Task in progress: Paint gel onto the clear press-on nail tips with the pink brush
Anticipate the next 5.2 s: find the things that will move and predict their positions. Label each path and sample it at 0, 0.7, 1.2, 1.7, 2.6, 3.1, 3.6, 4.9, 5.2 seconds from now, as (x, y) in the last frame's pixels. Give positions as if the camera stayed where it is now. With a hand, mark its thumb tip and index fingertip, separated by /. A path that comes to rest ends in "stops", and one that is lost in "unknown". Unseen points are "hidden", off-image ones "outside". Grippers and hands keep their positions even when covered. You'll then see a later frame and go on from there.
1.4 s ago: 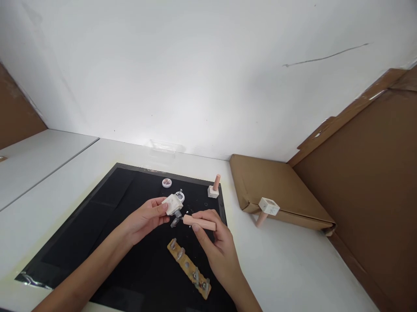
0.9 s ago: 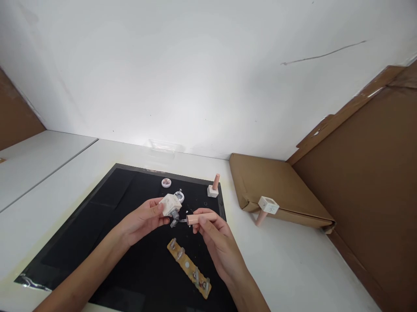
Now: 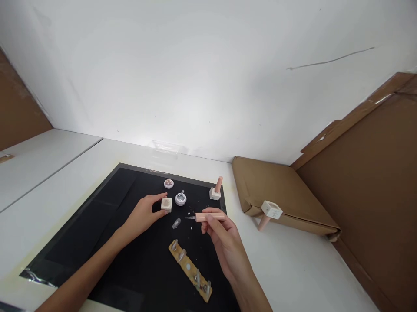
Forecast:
pink gel brush cap: (208, 217) (210, 215) (210, 215) (208, 215) (214, 215) (213, 215) (212, 215) (216, 227) (211, 232)
white square gel bottle: (167, 205) (166, 198) (166, 198) (166, 198) (174, 184) (161, 194) stops
clear press-on nail tip: (177, 223) (177, 223) (178, 223) (170, 210) (169, 217) (169, 217) (169, 217) (187, 218) (186, 223)
left hand: (165, 209)/(168, 194) (169, 231)/(173, 225) (177, 226)/(180, 231) (170, 214)/(173, 218) (173, 187)/(175, 176) (160, 197)/(172, 185) (163, 199)/(174, 185) (186, 220)/(184, 223) (185, 227)/(185, 233)
right hand: (208, 212)/(203, 212) (209, 210)/(205, 210) (208, 209)/(205, 211) (206, 210)/(203, 210) (211, 210)/(208, 210) (210, 210)/(208, 210) (209, 210)/(207, 210) (217, 227)/(210, 222) (214, 229)/(202, 226)

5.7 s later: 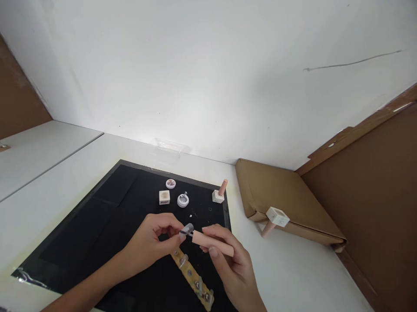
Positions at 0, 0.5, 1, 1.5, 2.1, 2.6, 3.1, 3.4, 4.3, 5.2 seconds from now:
pink gel brush cap: (211, 243) (209, 249) (223, 247) (219, 247) (217, 236) (218, 244) (214, 239) (213, 241) (219, 254) (223, 257)
clear press-on nail tip: (187, 230) (187, 232) (186, 231) (188, 233) (189, 238) (191, 240) (191, 242) (191, 242) (189, 241) (189, 245)
left hand: (185, 233)/(187, 240) (184, 233)/(187, 240) (184, 229)/(186, 238) (182, 231)/(187, 239) (180, 233)/(187, 240) (182, 234)/(188, 242) (183, 236)/(189, 243) (182, 236)/(188, 243) (190, 247)/(182, 253) (188, 251)/(183, 254)
right hand: (210, 241)/(201, 230) (204, 249)/(194, 241) (213, 245)/(211, 241) (207, 241)/(206, 240) (210, 231)/(206, 239) (208, 236)/(206, 246) (205, 234)/(204, 243) (205, 235)/(205, 246) (211, 248)/(208, 251) (212, 249)/(209, 258)

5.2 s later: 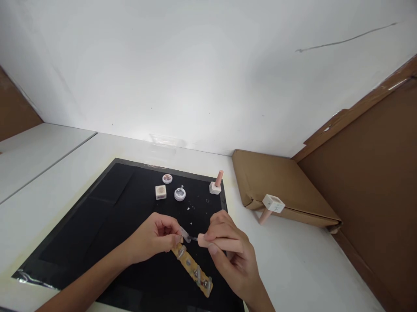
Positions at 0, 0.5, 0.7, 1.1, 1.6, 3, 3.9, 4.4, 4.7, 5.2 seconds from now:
pink gel brush cap: (217, 244) (212, 243) (211, 240) (211, 241) (213, 242) (216, 240) (216, 237) (214, 244) (216, 229) (224, 228)
left hand: (184, 241)/(179, 245) (182, 238)/(178, 242) (182, 238)/(177, 242) (183, 238)/(179, 242) (186, 235)/(179, 241) (187, 236)/(181, 248) (181, 234)/(189, 236) (181, 233)/(188, 235) (180, 233)/(188, 235) (188, 229)/(191, 235)
right hand: (207, 238)/(203, 246) (203, 237)/(200, 246) (203, 236)/(198, 237) (203, 236)/(198, 239) (204, 236)/(200, 241) (210, 238)/(204, 245) (208, 232)/(203, 239) (205, 240)/(201, 250) (209, 224)/(205, 236) (218, 223)/(211, 230)

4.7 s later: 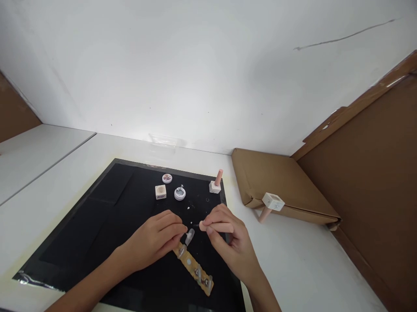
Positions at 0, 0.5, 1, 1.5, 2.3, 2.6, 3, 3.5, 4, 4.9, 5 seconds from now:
pink gel brush cap: (216, 227) (223, 226) (215, 235) (225, 246) (226, 231) (231, 220) (229, 220) (229, 223) (228, 223) (224, 226) (224, 226)
clear press-on nail tip: (190, 237) (188, 229) (187, 232) (185, 237) (185, 239) (172, 255) (186, 271) (190, 263) (194, 260) (189, 258) (189, 258)
left hand: (180, 232)/(188, 234) (188, 228)/(191, 233) (189, 231)/(192, 237) (176, 230)/(187, 231) (175, 232)/(185, 234) (172, 254)/(177, 254) (182, 275)/(187, 272) (186, 270)/(190, 265) (192, 264)/(194, 261) (192, 282)/(192, 275) (195, 283)/(195, 271)
right hand: (209, 223)/(205, 234) (218, 221)/(211, 228) (207, 232)/(202, 245) (218, 244)/(211, 254) (218, 225)/(211, 235) (224, 215)/(223, 228) (222, 216)/(222, 228) (222, 220)/(223, 232) (221, 221)/(223, 233) (216, 222)/(217, 236) (215, 223)/(217, 236)

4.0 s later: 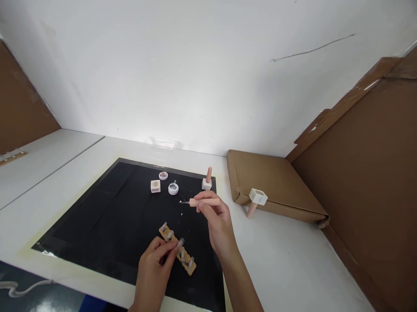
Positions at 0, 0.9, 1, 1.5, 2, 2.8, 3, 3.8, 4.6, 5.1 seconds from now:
pink gel brush cap: (203, 202) (199, 204) (199, 204) (196, 202) (193, 199) (193, 193) (196, 193) (189, 198) (186, 208) (176, 214)
white square gel bottle: (156, 186) (156, 186) (156, 186) (156, 186) (156, 186) (156, 186) (156, 186) (159, 177) (160, 180) (162, 184)
clear press-on nail tip: (183, 254) (183, 254) (183, 254) (184, 257) (153, 240) (149, 221) stops
left hand: (178, 245)/(181, 244) (176, 259)/(179, 256) (179, 259)/(182, 254) (179, 257)/(185, 256) (154, 239)/(160, 235) (147, 223)/(155, 222) (147, 225)/(155, 221) (157, 175)/(159, 179) (148, 171)/(156, 183) (151, 177)/(162, 185)
right hand: (198, 201)/(197, 210) (193, 201)/(193, 211) (192, 202)/(193, 211) (191, 200)/(190, 209) (190, 198)/(188, 204) (190, 192)/(190, 197) (191, 192)/(190, 197) (185, 195)/(183, 201) (185, 211)/(174, 200) (177, 218)/(164, 206)

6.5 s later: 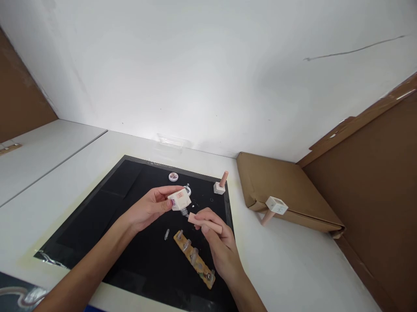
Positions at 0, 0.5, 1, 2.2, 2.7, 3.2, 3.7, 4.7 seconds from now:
pink gel brush cap: (204, 223) (200, 221) (201, 220) (210, 226) (209, 226) (219, 222) (224, 222) (206, 224)
white square gel bottle: (180, 200) (180, 205) (172, 190) (169, 198) stops
clear press-on nail tip: (167, 234) (167, 234) (167, 234) (167, 234) (167, 234) (167, 234) (179, 220) (183, 218)
left hand: (176, 201)/(184, 188) (177, 209)/(187, 191) (167, 190)/(176, 177) (167, 204)/(173, 191) (165, 208)/(172, 191) (163, 242)/(169, 233) (183, 220)/(182, 220) (188, 224)/(187, 223)
right hand: (202, 222)/(194, 221) (205, 216)/(196, 217) (209, 215)/(202, 213) (215, 232)/(214, 230) (212, 232)/(214, 229) (224, 226)/(223, 224) (233, 219)/(221, 223) (206, 221)/(194, 215)

